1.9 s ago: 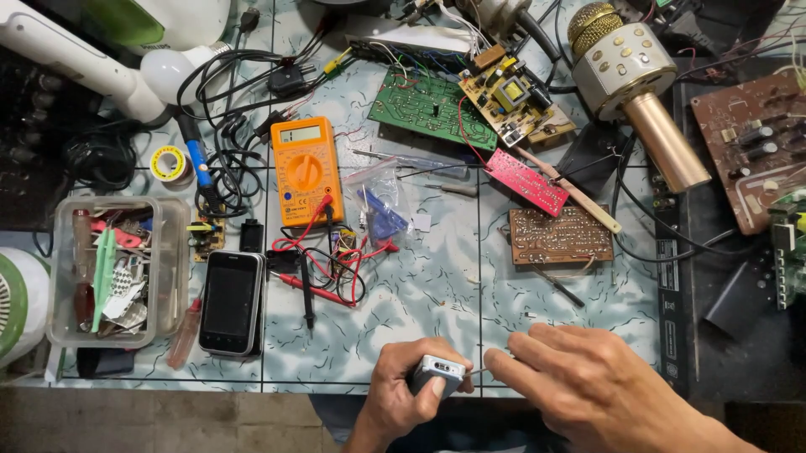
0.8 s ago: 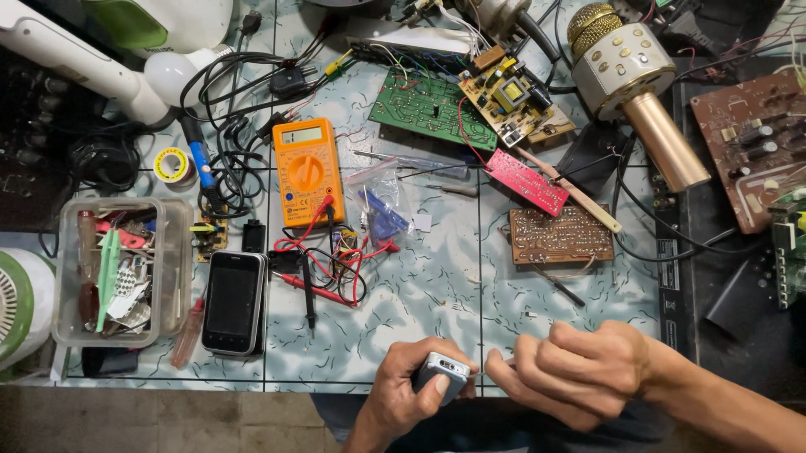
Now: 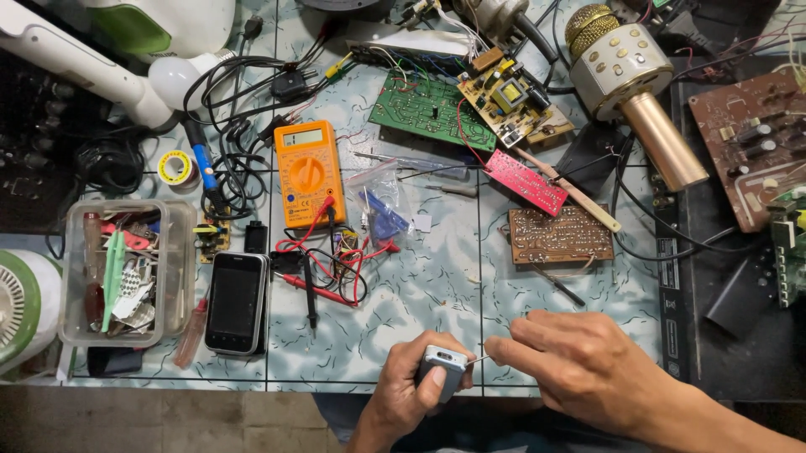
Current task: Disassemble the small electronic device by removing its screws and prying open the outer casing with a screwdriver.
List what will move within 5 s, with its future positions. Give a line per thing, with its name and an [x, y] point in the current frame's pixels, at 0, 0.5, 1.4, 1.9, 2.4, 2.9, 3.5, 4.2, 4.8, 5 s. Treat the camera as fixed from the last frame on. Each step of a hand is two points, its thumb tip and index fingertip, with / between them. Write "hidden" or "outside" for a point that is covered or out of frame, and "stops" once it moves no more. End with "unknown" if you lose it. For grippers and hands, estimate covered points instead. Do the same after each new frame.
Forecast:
small blue and silver mobile phone: [438, 375] [438, 376] [446, 378] [457, 375] [465, 379] [463, 382] [462, 388] [438, 345] [443, 344] [446, 345]
thin black-handled precision screwdriver: [500, 354] [500, 361] [506, 368] [511, 367] hidden hidden hidden [489, 341] [500, 357] [506, 354]
left hand: [445, 368]/[470, 360] [444, 365]/[469, 363] [454, 378]/[474, 371] [460, 381]/[478, 364] [465, 383]/[479, 359] [468, 385]/[481, 363] [468, 394]/[483, 373] [426, 351]/[452, 303] [435, 353]/[428, 296] [433, 355]/[417, 300]
right hand: [525, 353]/[498, 351] [499, 371]/[495, 347] [512, 383]/[503, 351] [551, 369]/[514, 361] [546, 370]/[500, 362] [543, 375]/[498, 367] [521, 387]/[491, 372] [500, 343]/[474, 345] [465, 379]/[464, 345] [469, 377]/[472, 337]

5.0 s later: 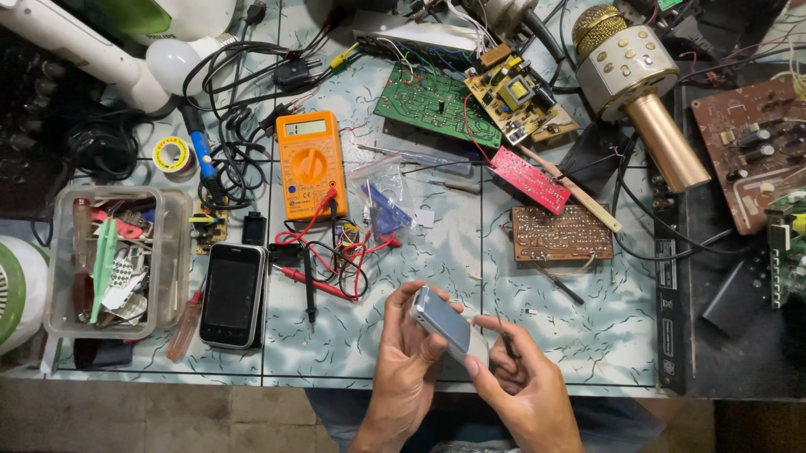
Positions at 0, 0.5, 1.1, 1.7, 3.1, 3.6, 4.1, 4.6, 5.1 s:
small blue and silver mobile phone: [448, 330] [470, 325] [489, 343] [484, 345] [463, 324] [462, 320] stops
thin black-handled precision screwdriver: [506, 340] [523, 313] [517, 308] [510, 302] [513, 335] [507, 327] [504, 329] [507, 321] [511, 329]
left hand: [439, 337]/[421, 284] [455, 347]/[431, 314] [450, 362]/[482, 334] [462, 384]/[500, 365] [452, 366]/[477, 349] [449, 361]/[479, 342] [447, 361]/[476, 342] [448, 359]/[467, 343] [435, 335]/[447, 350]
right hand: [470, 362]/[473, 324] [502, 347]/[505, 312] [527, 335]/[504, 299] [508, 328]/[487, 297] [522, 359]/[510, 331] [517, 344]/[501, 321] [527, 342]/[505, 318] [568, 342]/[504, 312] [511, 339]/[502, 326]

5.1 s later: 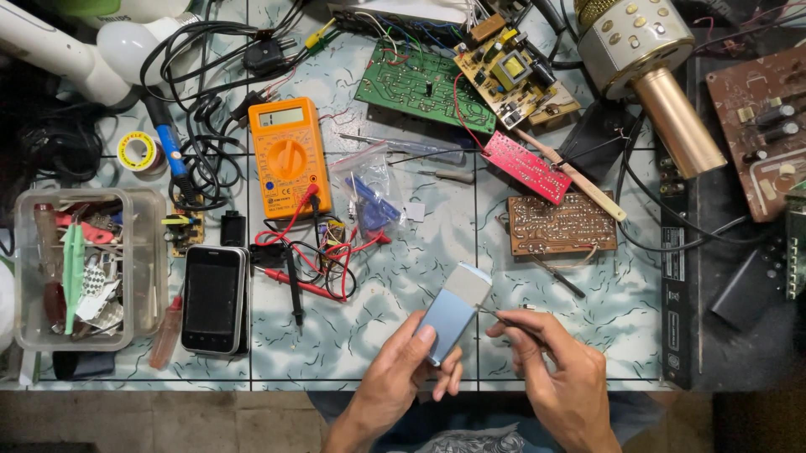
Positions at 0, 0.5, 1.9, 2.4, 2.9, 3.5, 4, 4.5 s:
small blue and silver mobile phone: [453, 315] [457, 338] [461, 329] [482, 353] [482, 386] [476, 389] [477, 381] [479, 383]
thin black-handled precision screwdriver: [511, 323] [509, 312] [521, 295] [521, 278] stops
left hand: [432, 330]/[445, 344] [453, 352]/[468, 318] [444, 331]/[440, 324] [441, 347]/[453, 347] [452, 374]/[475, 341] [443, 377]/[468, 354] [449, 372]/[469, 350] [453, 373]/[470, 356]
right hand: [512, 332]/[502, 318] [509, 324]/[504, 316] [515, 297]/[517, 286] [505, 343]/[487, 305] [483, 394]/[473, 386] [481, 405]/[458, 386] [479, 389]/[472, 386] [477, 389]/[469, 397]

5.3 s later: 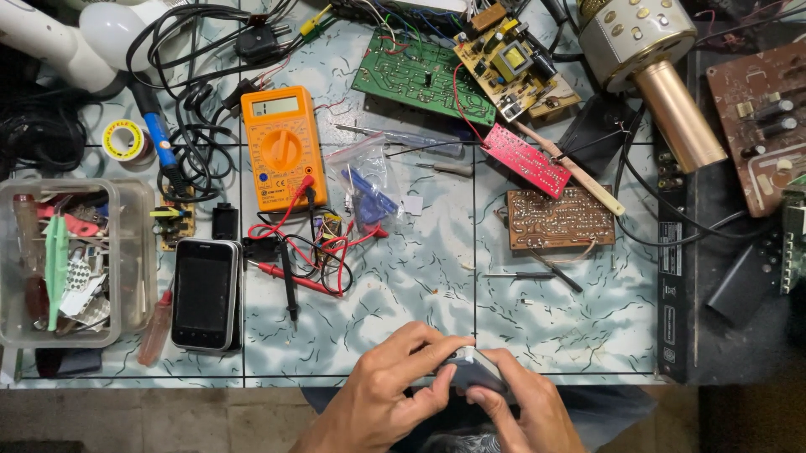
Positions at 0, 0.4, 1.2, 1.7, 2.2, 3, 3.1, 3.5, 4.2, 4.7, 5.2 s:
small blue and silver mobile phone: [476, 375] [481, 379] [490, 381] [493, 379] [495, 381] [472, 379] [469, 378] [472, 378] [457, 397] [464, 389] [462, 392]
left hand: [452, 369]/[470, 341] [463, 386]/[469, 348] [465, 388]/[465, 376] [474, 389]/[473, 373] [471, 381]/[473, 366] [474, 385]/[480, 342] [461, 374]/[469, 348] [456, 363]/[471, 345] [443, 361]/[466, 347] [455, 376]/[470, 351] [454, 384]/[470, 358]
right hand: [472, 389]/[471, 367] [486, 397]/[472, 370] [489, 392]/[482, 364] [495, 380]/[488, 357] [495, 388]/[483, 361] [472, 383]/[448, 364] [467, 380]/[450, 361] [468, 376]/[455, 358] [456, 412]/[438, 364] [465, 400]/[467, 349] [463, 401]/[464, 357]

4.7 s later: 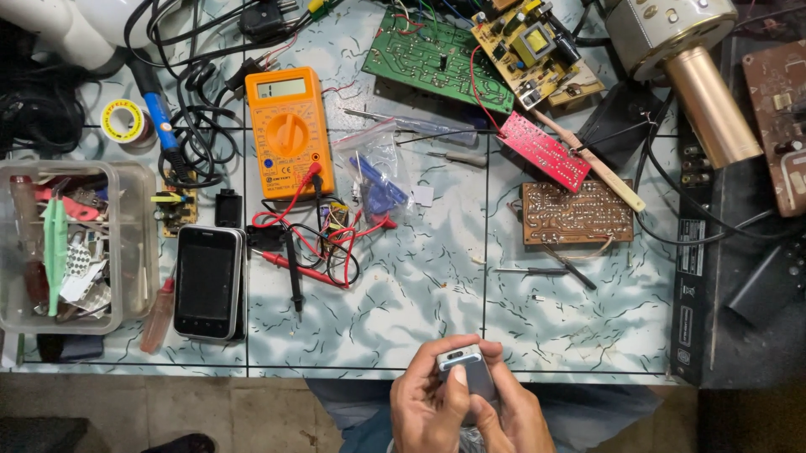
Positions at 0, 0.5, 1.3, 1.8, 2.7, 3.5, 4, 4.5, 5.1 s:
small blue and silver mobile phone: [470, 381] [468, 384] [466, 381] [467, 380] [478, 382] [488, 376] [479, 363] [481, 359] [465, 356]
left hand: [463, 368]/[478, 343] [460, 376]/[477, 351] [458, 370]/[475, 341] [463, 374]/[478, 348] [473, 403]/[456, 327] [482, 399]/[470, 345] [461, 372]/[464, 327] [475, 366]/[467, 349] [448, 360]/[455, 341]
right hand: [470, 392]/[473, 341] [468, 393]/[469, 348] [467, 393]/[462, 339] [462, 377]/[458, 345] [495, 377]/[479, 360] [499, 365]/[475, 353] [484, 365]/[462, 346] [484, 358]/[467, 338] [468, 357]/[451, 338]

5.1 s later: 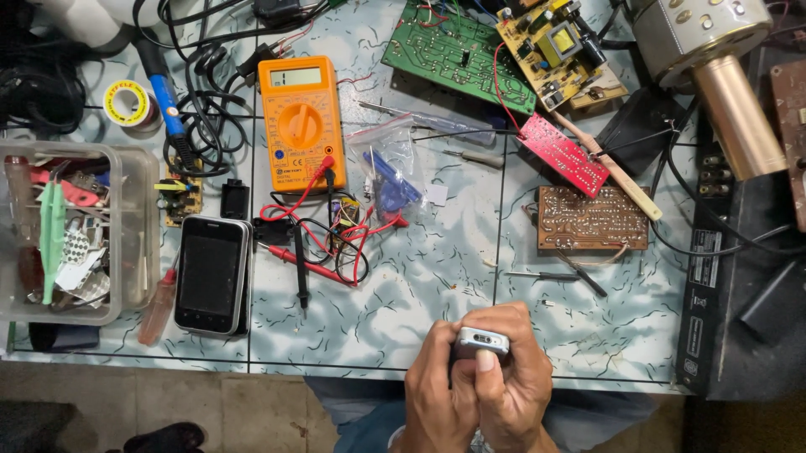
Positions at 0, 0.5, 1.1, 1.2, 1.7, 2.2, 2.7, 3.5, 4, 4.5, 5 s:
small blue and silver mobile phone: [480, 350] [481, 342] [446, 329] [446, 329] [418, 336] [413, 341] [421, 327] [448, 354] [447, 369] [463, 385] [464, 389]
thin black-handled precision screwdriver: [542, 276] [542, 276] [542, 276] [542, 276] [542, 276] [549, 279] [547, 352] [521, 357] [543, 364] [538, 396] [544, 409]
left hand: [462, 353]/[467, 334] [499, 360]/[471, 330] [442, 340]/[433, 313] [447, 344]/[430, 316] [392, 321]/[402, 293] [382, 324]/[400, 306] [399, 336]/[405, 308] [465, 370]/[456, 340] [459, 372]/[473, 341] [474, 391]/[486, 355] [475, 398]/[485, 356]
right hand: [487, 351]/[466, 332] [513, 326]/[493, 308] [494, 342]/[504, 325] [495, 343]/[507, 331] [508, 382]/[511, 336] [559, 283]/[556, 277] [558, 363]/[547, 335] [532, 374]/[531, 354] [561, 383]/[552, 357] [567, 441]/[550, 398] [595, 427]/[581, 404]

